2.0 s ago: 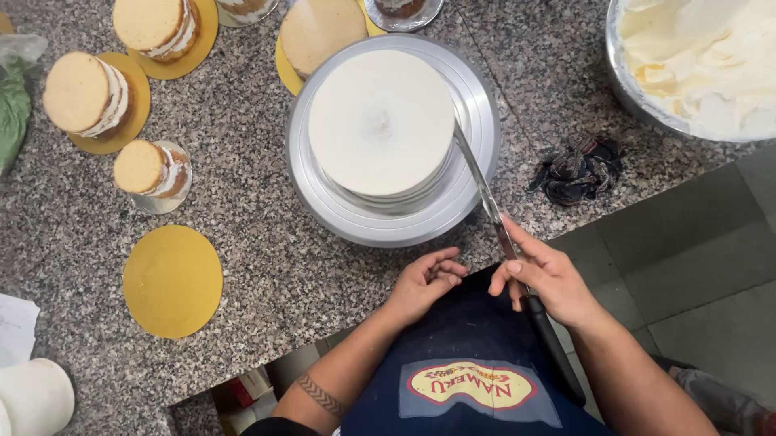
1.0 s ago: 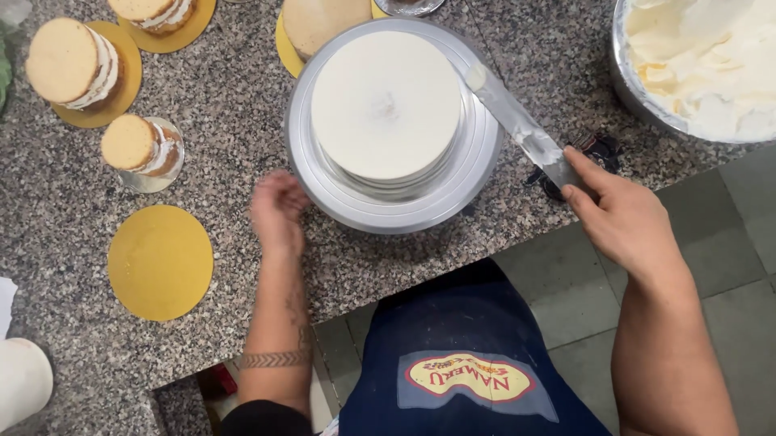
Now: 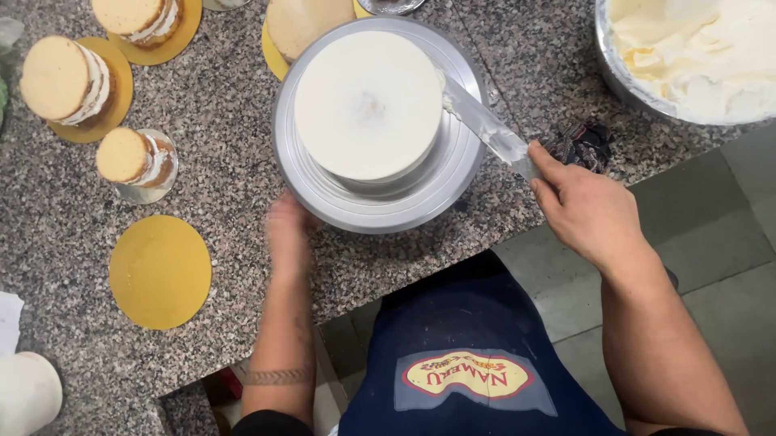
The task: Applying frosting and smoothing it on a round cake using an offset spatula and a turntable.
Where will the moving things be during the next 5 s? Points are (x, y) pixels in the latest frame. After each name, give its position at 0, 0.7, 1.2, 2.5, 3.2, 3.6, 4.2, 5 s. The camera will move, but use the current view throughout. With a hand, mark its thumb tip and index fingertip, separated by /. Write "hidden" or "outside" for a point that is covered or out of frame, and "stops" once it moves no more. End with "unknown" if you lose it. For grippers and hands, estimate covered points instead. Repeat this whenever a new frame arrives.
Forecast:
offset spatula with black handle: (529, 167) (548, 183) (702, 159) (612, 152) (477, 187) (561, 214) (506, 215) (413, 257)
round metal turntable: (380, 125) (383, 127) (378, 118) (359, 122) stops
round white frosted cake: (369, 109) (374, 107) (372, 98) (348, 102) stops
crumpled dark cloth: (583, 150) (583, 150) (583, 150) (583, 150) (561, 143) (524, 175) (536, 241) (530, 136)
left hand: (290, 191)/(315, 193) (409, 233)/(419, 224) (396, 228)/(410, 217) (475, 268)/(485, 232) (439, 264)/(431, 258) (466, 278)/(453, 255) (443, 276)/(437, 267) (373, 318)/(364, 296)
right hand: (534, 182)/(533, 145) (560, 205)/(558, 164) (702, 198)/(725, 177) (599, 209)/(583, 190) (542, 159)/(561, 136) (509, 194)/(515, 186) (538, 237)/(516, 218) (536, 131)/(507, 126)

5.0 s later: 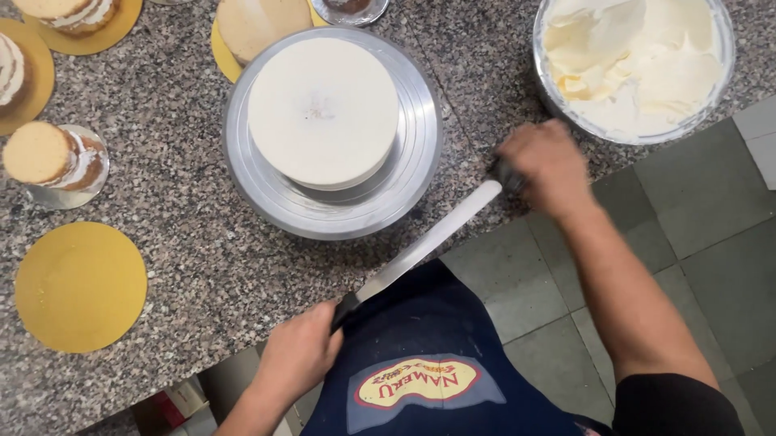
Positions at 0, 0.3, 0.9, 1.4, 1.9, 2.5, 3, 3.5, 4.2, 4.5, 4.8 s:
offset spatula with black handle: (388, 274) (492, 256) (574, 192) (543, 198) (551, 181) (533, 185) (529, 185) (542, 179) (472, 211) (446, 232) (443, 236)
round metal turntable: (332, 133) (332, 133) (365, 129) (365, 117) (369, 122) (378, 122) (384, 127) (369, 128) (337, 117) (327, 124) (337, 125)
round white frosted cake: (323, 113) (323, 113) (359, 108) (359, 95) (362, 101) (373, 102) (381, 106) (365, 106) (328, 97) (317, 105) (327, 107)
crumpled dark cloth: (509, 173) (567, 164) stops
left hand: (340, 331)/(334, 308) (410, 322)/(411, 302) (304, 181)/(319, 175) (382, 256)/(385, 235) (372, 242)/(375, 234) (323, 193)/(331, 197) (319, 193)/(322, 193) (439, 276)/(446, 254) (458, 269)/(498, 267) (455, 291)/(466, 275) (455, 295)/(458, 274)
right hand: (514, 169)/(489, 161) (464, 304)/(440, 239) (542, 233)/(532, 217) (529, 232)/(537, 212) (538, 195)/(555, 158) (532, 199)/(539, 163) (528, 202)/(535, 167) (531, 194)/(550, 160) (495, 199)/(457, 174) (480, 206)/(434, 187) (473, 209)/(429, 188)

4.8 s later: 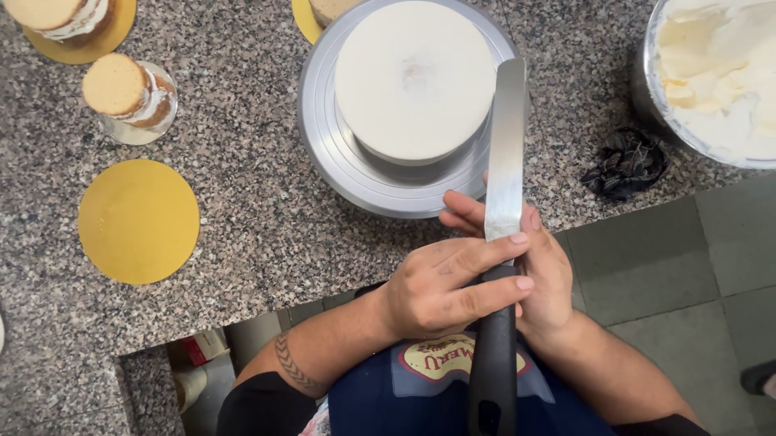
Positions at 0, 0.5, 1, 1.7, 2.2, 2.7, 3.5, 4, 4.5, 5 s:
offset spatula with black handle: (503, 233) (502, 236) (493, 237) (488, 240) (493, 245) (493, 247) (492, 254) (493, 254) (533, 229) (647, 237)
round metal turntable: (413, 104) (417, 106) (406, 107) (403, 109) (414, 106) (420, 100) (424, 92) (425, 88) (416, 97) (417, 110)
round white frosted cake: (416, 82) (419, 85) (407, 84) (403, 88) (414, 86) (421, 79) (423, 69) (426, 66) (416, 74) (421, 88)
left hand: (515, 299)/(526, 279) (520, 307)/(525, 283) (515, 309)/(517, 280) (512, 309)/(511, 280) (519, 317)/(517, 285) (519, 322)/(518, 287) (519, 331)/(519, 297) (521, 330)/(519, 295) (520, 311)/(550, 293) (424, 211)/(435, 212)
right hand: (538, 205)/(486, 177) (537, 210)/(486, 179) (527, 208)/(477, 177) (521, 212)/(473, 181) (526, 217)/(474, 188) (528, 222)/(471, 201) (524, 231)/(469, 206) (525, 234)/(472, 202) (552, 237)/(517, 213) (636, 260)/(624, 261)

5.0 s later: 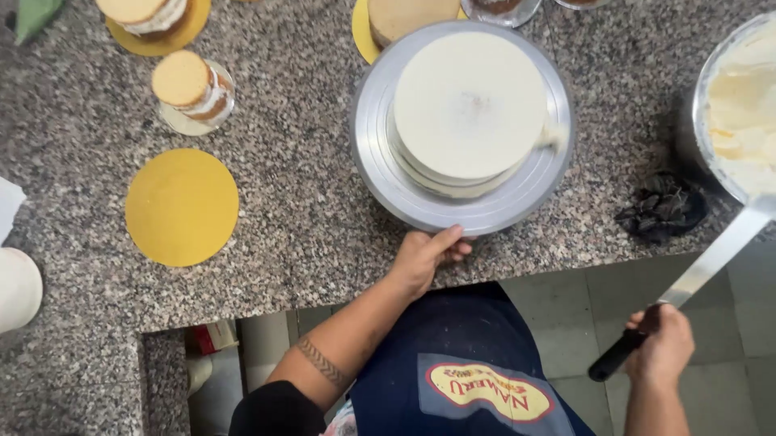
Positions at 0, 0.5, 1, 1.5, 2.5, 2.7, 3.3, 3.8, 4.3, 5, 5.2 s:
offset spatula with black handle: (689, 283) (657, 286) (636, 218) (625, 221) outside outside (666, 246) (624, 219) (606, 205) stops
round metal turntable: (463, 128) (465, 117) (474, 116) (464, 121) (452, 127) (436, 130) (459, 116) (456, 117) (461, 120) stops
round white frosted cake: (469, 108) (469, 96) (478, 95) (462, 99) (448, 105) (428, 109) (457, 95) (458, 98) (467, 98) (468, 99) (463, 102)
left hand: (458, 228)/(469, 230) (352, 154)/(376, 146) (376, 142)/(385, 126) (339, 163)/(360, 160) (459, 231)/(467, 233) (404, 223)/(416, 219) (355, 97)/(376, 90) (377, 185)/(383, 189) (387, 184)/(391, 183) (382, 176)/(403, 168) (470, 263)/(469, 245)
right hand: (674, 305)/(661, 304) (636, 312)/(655, 289) (641, 235)/(658, 203) (627, 234)/(634, 204) outside outside (662, 264)/(687, 232) (621, 237)/(638, 203) (609, 228)/(621, 194) (602, 222)/(614, 186) (601, 220)/(612, 183)

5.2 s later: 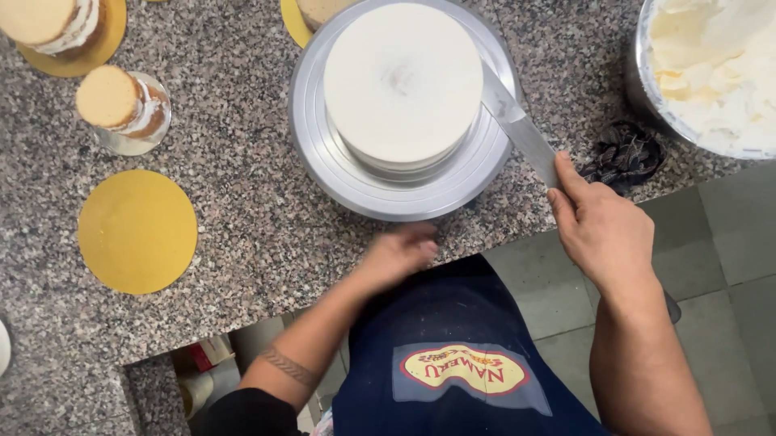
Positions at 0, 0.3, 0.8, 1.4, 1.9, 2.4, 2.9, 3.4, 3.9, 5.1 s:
offset spatula with black handle: (552, 173) (554, 174) (647, 202) outside (569, 244) (514, 241) (510, 246) (551, 223) (544, 209) (463, 225)
round metal turntable: (405, 105) (405, 105) (398, 99) (403, 84) (400, 101) (402, 111) (405, 105) (390, 107) (405, 113) (370, 118)
round white frosted cake: (403, 85) (401, 85) (392, 80) (399, 61) (394, 78) (393, 89) (397, 84) (384, 83) (407, 89) (376, 95)
left hand: (433, 250)/(430, 231) (327, 185)/(347, 164) (374, 205)/(382, 201) (346, 176)/(365, 160) (338, 178)/(321, 148) (411, 267)/(420, 259) (389, 238)/(397, 231) (445, 266)/(448, 262) (517, 292)/(562, 296) (482, 298)/(475, 262)
right hand: (552, 192)/(559, 153) (555, 192)/(561, 153) (644, 228)/(664, 206) (755, 343)/outside (580, 257)/(569, 214) (513, 251)/(506, 214) (508, 256)/(505, 217) (535, 233)/(532, 200) (547, 217)/(540, 181) (497, 213)/(468, 163)

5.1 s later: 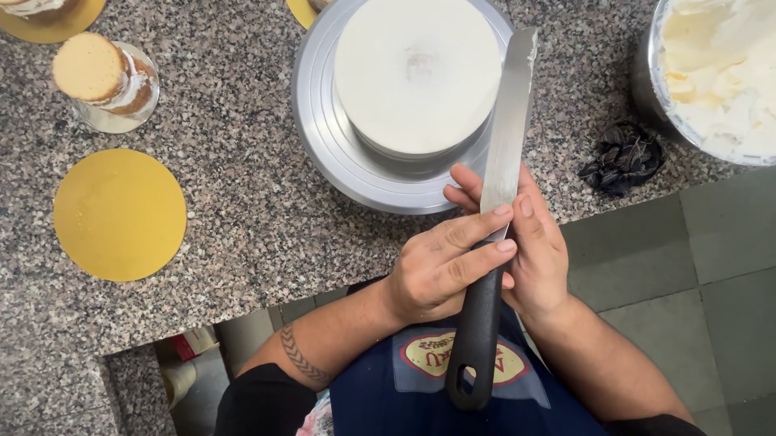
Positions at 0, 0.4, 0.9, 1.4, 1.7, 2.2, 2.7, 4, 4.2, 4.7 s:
offset spatula with black handle: (497, 208) (496, 210) (495, 209) (597, 175) (724, 204) (764, 301) (732, 195) (679, 262) (723, 251) (667, 244)
round metal turntable: (410, 98) (412, 99) (414, 98) (414, 106) (409, 96) (410, 86) (406, 82) (403, 84) (419, 96) (405, 89)
round white frosted cake: (417, 75) (419, 77) (420, 75) (418, 85) (406, 77) (407, 64) (400, 59) (397, 61) (413, 72) (399, 64)
left hand: (515, 280)/(513, 243) (513, 280)/(512, 243) (513, 273)/(508, 238) (486, 270)/(508, 248) (412, 217)/(426, 221) (417, 208)/(429, 207) (438, 234)/(448, 227) (376, 182)/(386, 164) (345, 142)/(351, 111) (422, 256)/(432, 235)
right hand: (533, 196)/(498, 149) (532, 197)/(499, 150) (531, 193)/(500, 147) (589, 199)/(572, 175) (720, 215)/(693, 211) (762, 311)/(750, 298) (732, 215)/(739, 192) (672, 289)/(697, 254) (707, 276)/(719, 254) (623, 279)/(652, 248)

